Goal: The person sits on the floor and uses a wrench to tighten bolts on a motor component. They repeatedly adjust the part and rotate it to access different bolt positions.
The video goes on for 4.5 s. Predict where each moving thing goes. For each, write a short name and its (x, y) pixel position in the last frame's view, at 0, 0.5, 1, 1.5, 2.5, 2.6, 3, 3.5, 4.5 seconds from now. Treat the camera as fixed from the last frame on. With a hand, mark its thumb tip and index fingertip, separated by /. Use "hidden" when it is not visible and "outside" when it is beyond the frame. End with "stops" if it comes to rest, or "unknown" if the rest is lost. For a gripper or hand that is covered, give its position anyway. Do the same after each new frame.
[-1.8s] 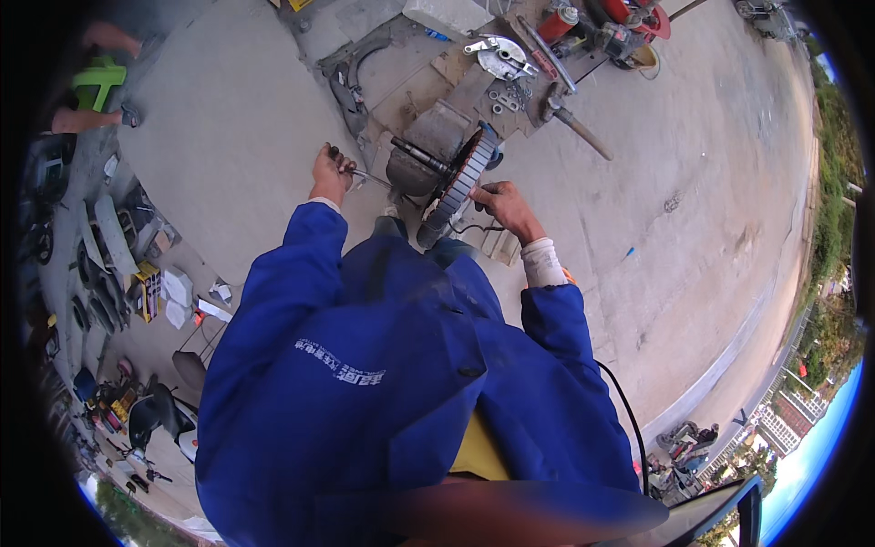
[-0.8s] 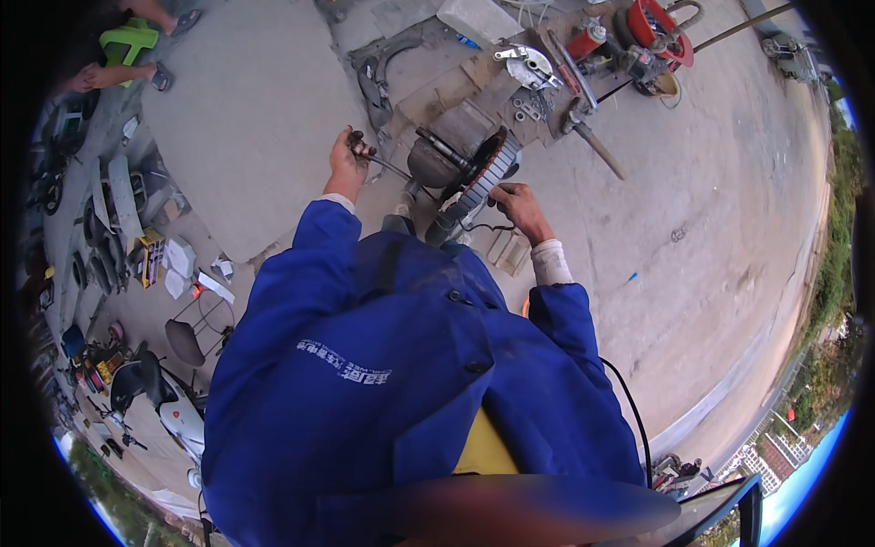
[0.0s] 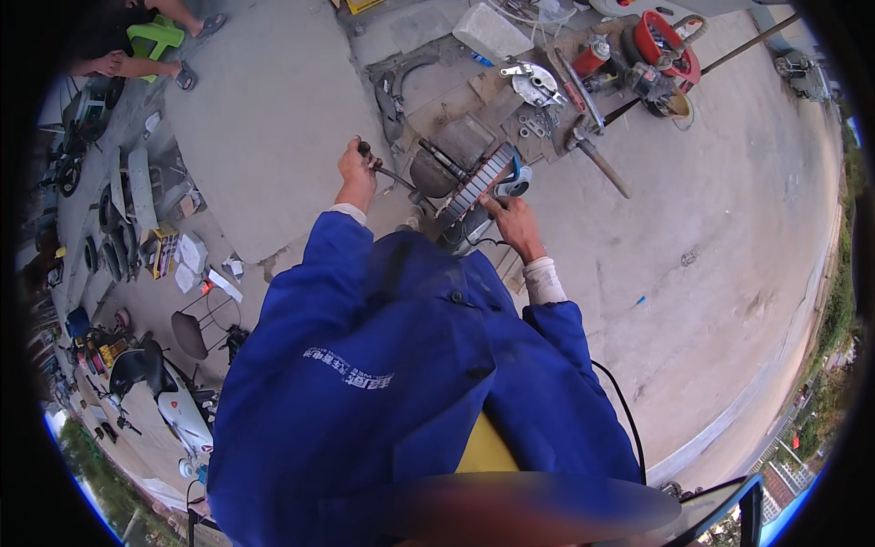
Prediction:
hub motor stator with axle: (476, 185) (481, 190) (483, 190) (480, 192) (479, 192) (478, 195) (476, 199) (475, 203) (473, 189)

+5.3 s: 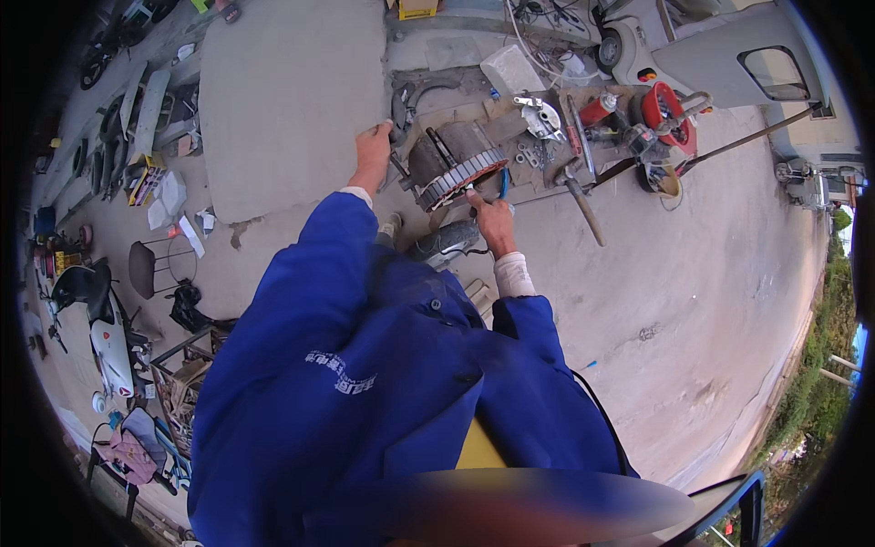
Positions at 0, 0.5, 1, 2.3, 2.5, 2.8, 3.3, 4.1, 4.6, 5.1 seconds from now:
hub motor stator with axle: (461, 178) (466, 189) (475, 195) (474, 204) (474, 206) (475, 201) (470, 204) (465, 206) (457, 205) (463, 236)
metal vise handle bar: (396, 161) (403, 172) (401, 169) (405, 196) (401, 192) (399, 185) (396, 178) (400, 180) stops
left hand: (390, 123)/(394, 136) (402, 135)/(405, 148) (409, 135)/(409, 147) (403, 184)/(411, 190) (408, 189)/(409, 187) (407, 184)/(404, 179) (391, 168)/(388, 170) (397, 175)/(396, 171) (428, 222)/(430, 190) (435, 245)/(441, 221)
right hand: (470, 191)/(474, 209) (476, 202)/(478, 222) (478, 205)/(482, 230) (481, 218)/(478, 232) (479, 221)/(476, 234) (477, 219)/(476, 234) (473, 221)/(473, 234) (462, 223)/(466, 249) (449, 231)/(448, 245) (450, 265)/(449, 260)

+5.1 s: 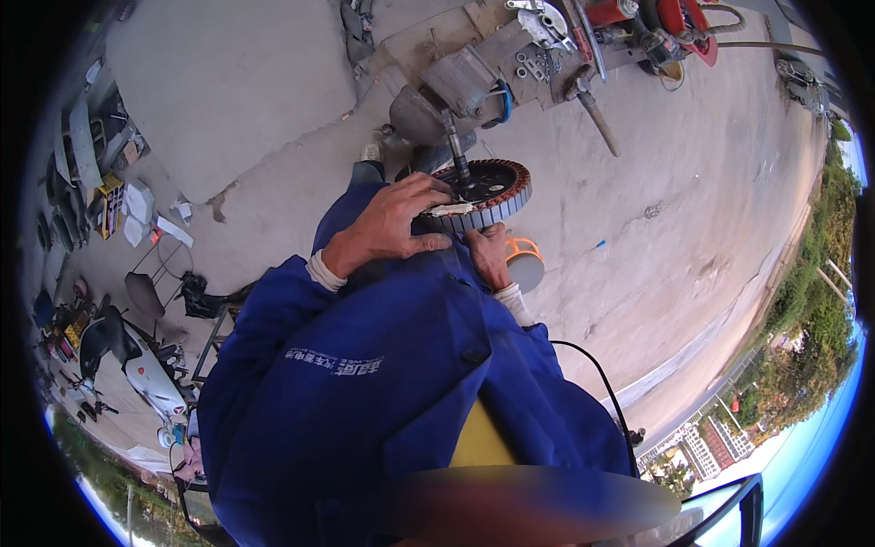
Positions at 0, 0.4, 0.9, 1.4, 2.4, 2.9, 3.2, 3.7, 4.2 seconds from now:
hub motor stator with axle: (472, 196) (469, 203) (466, 216) (449, 217) (391, 165) (407, 131) (402, 109) (407, 109) (423, 106)
left hand: (446, 231)/(447, 195) (438, 139)/(449, 140) (458, 144)/(437, 172) (443, 161)/(419, 198) (341, 116)/(324, 179) (366, 60)/(335, 122) (375, 20)/(340, 78) (402, 26)/(356, 79) (427, 24)/(386, 80)
right hand: (460, 221)/(457, 214) (466, 222)/(469, 206) (452, 229)/(453, 218) (439, 227)/(440, 210) (421, 174)/(423, 163) (441, 149)/(442, 141) (437, 135)/(439, 127) (434, 133)/(435, 128) (437, 137)/(441, 133)

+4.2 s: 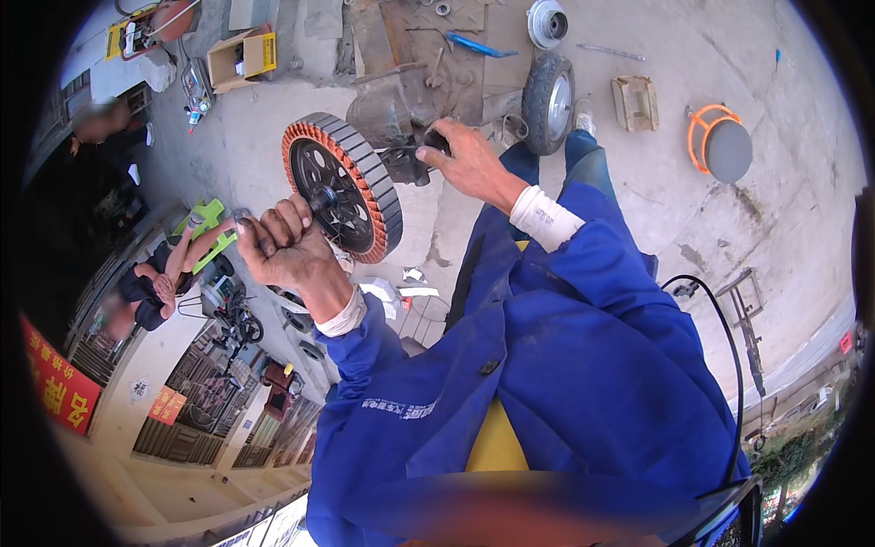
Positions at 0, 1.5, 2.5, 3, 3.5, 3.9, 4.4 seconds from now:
hub motor stator with axle: (342, 187) (348, 179) (423, 116) (436, 118) (388, 159) (391, 157) (425, 173)
metal vise handle bar: (421, 178) hidden (457, 167) (416, 175) stops
left hand: (236, 224)/(268, 252) (294, 160)/(339, 177) (461, 172)/(480, 168) (391, 205)/(421, 177) (363, 225)/(363, 190) (361, 227)/(363, 191) (389, 226)/(397, 195)
right hand: (423, 153)/(434, 139) (415, 162)/(399, 139) (461, 141)/(441, 114) (478, 143)/(461, 113) (463, 154)/(449, 124) (471, 148)/(455, 120) (504, 186)/(490, 151)

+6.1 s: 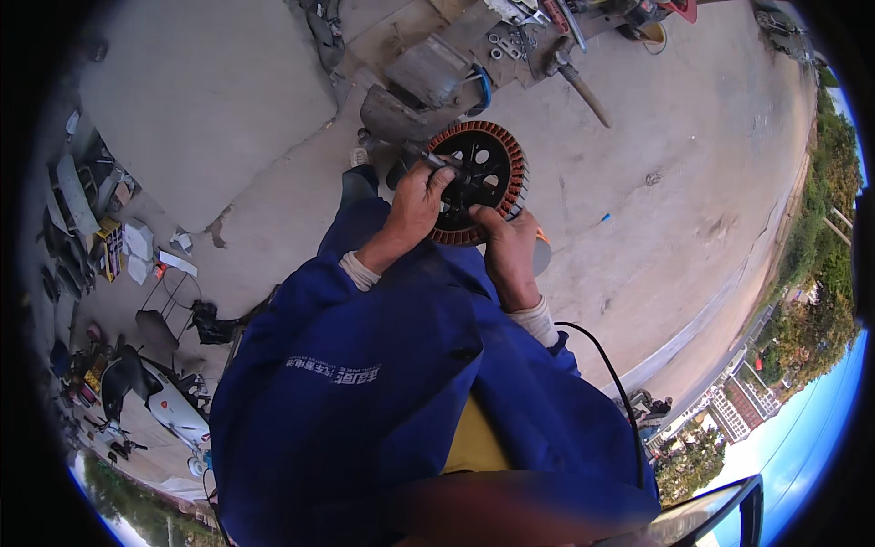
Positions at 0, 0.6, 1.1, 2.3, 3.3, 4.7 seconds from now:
hub motor stator with axle: (472, 181) (471, 184) (445, 191) (394, 196) (452, 162) (453, 149)
left hand: (451, 168)/(451, 165) (444, 158)/(446, 168) (413, 154)/(425, 171) (371, 151)/(378, 164) (363, 60)/(363, 65) (357, 50)/(361, 60)
right hand: (478, 209)/(477, 198) (473, 206)/(472, 195) (492, 212)/(503, 191) (390, 216)/(399, 200) (448, 178)/(442, 155) (456, 171)/(460, 162)

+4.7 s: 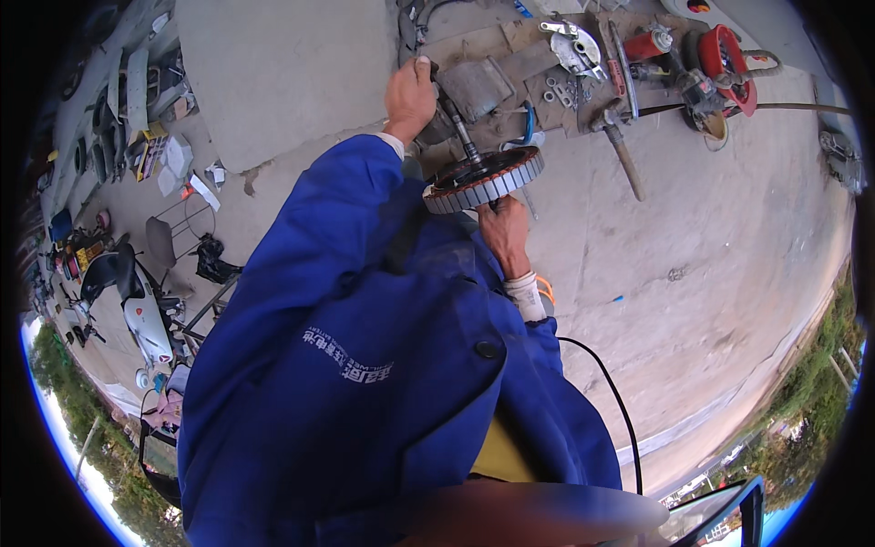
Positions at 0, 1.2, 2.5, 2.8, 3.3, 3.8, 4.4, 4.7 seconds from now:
hub motor stator with axle: (483, 179) (495, 180) (502, 177) (499, 177) (499, 182) stops
metal vise handle bar: hidden hidden (437, 166) (432, 188) (376, 105) (416, 161) (366, 153) (379, 112)
left hand: (423, 58)/(426, 69) (431, 70)/(431, 79) (430, 188)/(428, 176) (432, 215)/(433, 212) (342, 80)/(351, 60) (411, 156)/(415, 162) (331, 150)/(356, 152) (355, 99)/(370, 99)
right hand: (478, 200)/(486, 194) (491, 197)/(490, 194) (494, 196)/(500, 197) (492, 197)/(501, 198) (494, 203)/(497, 203) (496, 205)/(496, 204) (495, 209)/(497, 194) (497, 202)/(493, 196)

